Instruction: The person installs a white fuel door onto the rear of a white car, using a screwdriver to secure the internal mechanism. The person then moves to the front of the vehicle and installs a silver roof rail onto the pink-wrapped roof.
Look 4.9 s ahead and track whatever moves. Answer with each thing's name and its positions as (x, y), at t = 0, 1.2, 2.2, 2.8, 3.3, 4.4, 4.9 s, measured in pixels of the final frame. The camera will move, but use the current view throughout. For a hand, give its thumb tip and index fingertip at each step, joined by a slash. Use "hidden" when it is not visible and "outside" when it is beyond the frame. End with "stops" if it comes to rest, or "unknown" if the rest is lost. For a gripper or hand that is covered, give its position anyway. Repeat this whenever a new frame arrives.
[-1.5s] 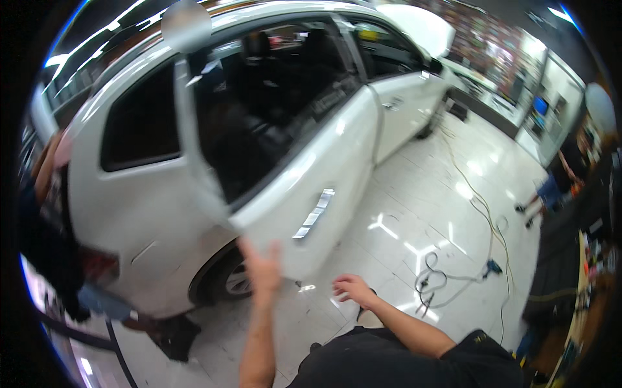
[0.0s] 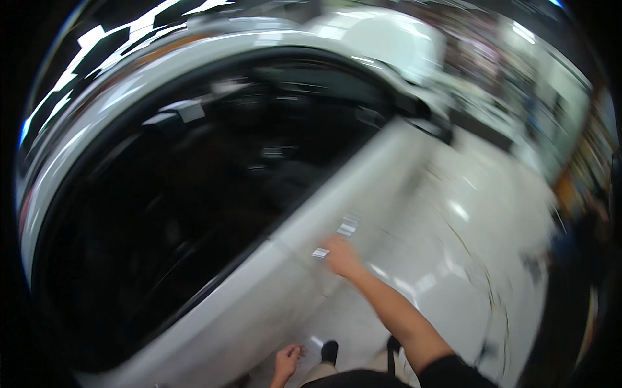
white front passenger car door: (345, 184) (463, 211) (445, 158) (445, 158) (445, 158) hidden hidden
left hand: (296, 346)/(301, 344) (538, 291)/(531, 257) (383, 94)/(368, 77) (276, 29)/(266, 31) (268, 35)/(260, 40) (262, 41)/(262, 50) (253, 50)/(248, 54)
right hand: (326, 254)/(323, 248) (487, 283)/(480, 276) (552, 217)/(552, 212) (364, 164)/(363, 165) (410, 181)/(412, 185) (351, 64)/(348, 61) (347, 61)/(345, 59)

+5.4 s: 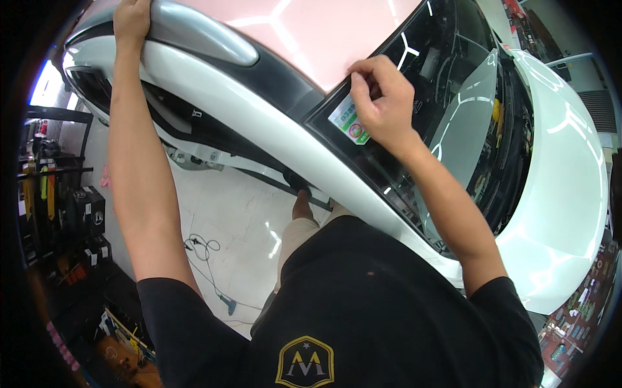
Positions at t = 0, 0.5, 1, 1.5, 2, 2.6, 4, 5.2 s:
left hand: outside (144, 5)/(140, 12) (156, 1)/(149, 12) (151, 6)/(146, 15) (146, 0)/outside outside (324, 266)/(321, 262) (298, 251)/(306, 252)
right hand: (357, 78)/(355, 73) (372, 274)/(369, 271) (365, 277)/(361, 271) (397, 293)/(388, 286) (429, 302)/(422, 297) (422, 307)/(420, 300) (411, 248)/(406, 248) (391, 243)/(378, 243)

